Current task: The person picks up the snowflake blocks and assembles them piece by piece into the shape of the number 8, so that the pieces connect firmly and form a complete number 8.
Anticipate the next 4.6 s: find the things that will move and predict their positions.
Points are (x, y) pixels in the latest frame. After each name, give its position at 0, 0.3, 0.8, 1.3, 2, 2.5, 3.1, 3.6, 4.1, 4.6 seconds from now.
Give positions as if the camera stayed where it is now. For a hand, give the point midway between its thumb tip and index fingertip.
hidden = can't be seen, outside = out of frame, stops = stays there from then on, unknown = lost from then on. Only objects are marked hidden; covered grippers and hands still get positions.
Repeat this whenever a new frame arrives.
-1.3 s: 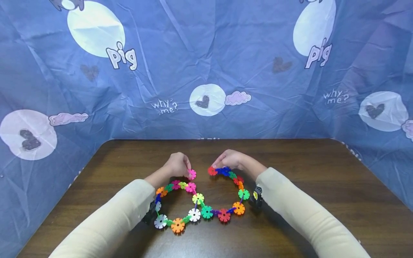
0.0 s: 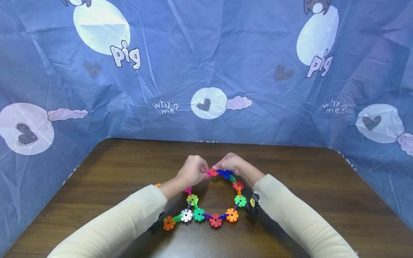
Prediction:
pink snowflake block: (208, 173) (206, 172) (204, 176) (204, 178) (201, 187) stops
left hand: (206, 172) (204, 170) (199, 171) (181, 191) (189, 188) (190, 188) (190, 187) (192, 187) (189, 181) (191, 217)
right hand: (212, 167) (210, 167) (209, 169) (208, 171) (206, 178) (205, 180) (205, 179) (206, 180) (211, 174) (203, 213)

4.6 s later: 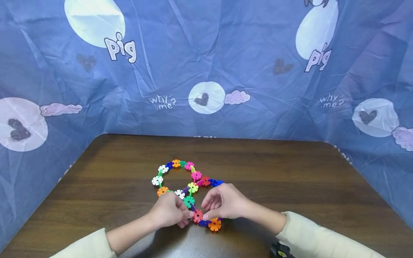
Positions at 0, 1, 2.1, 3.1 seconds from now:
left hand: (190, 212) (197, 212) (200, 214) (176, 199)
right hand: (202, 208) (209, 212) (208, 210) (219, 171)

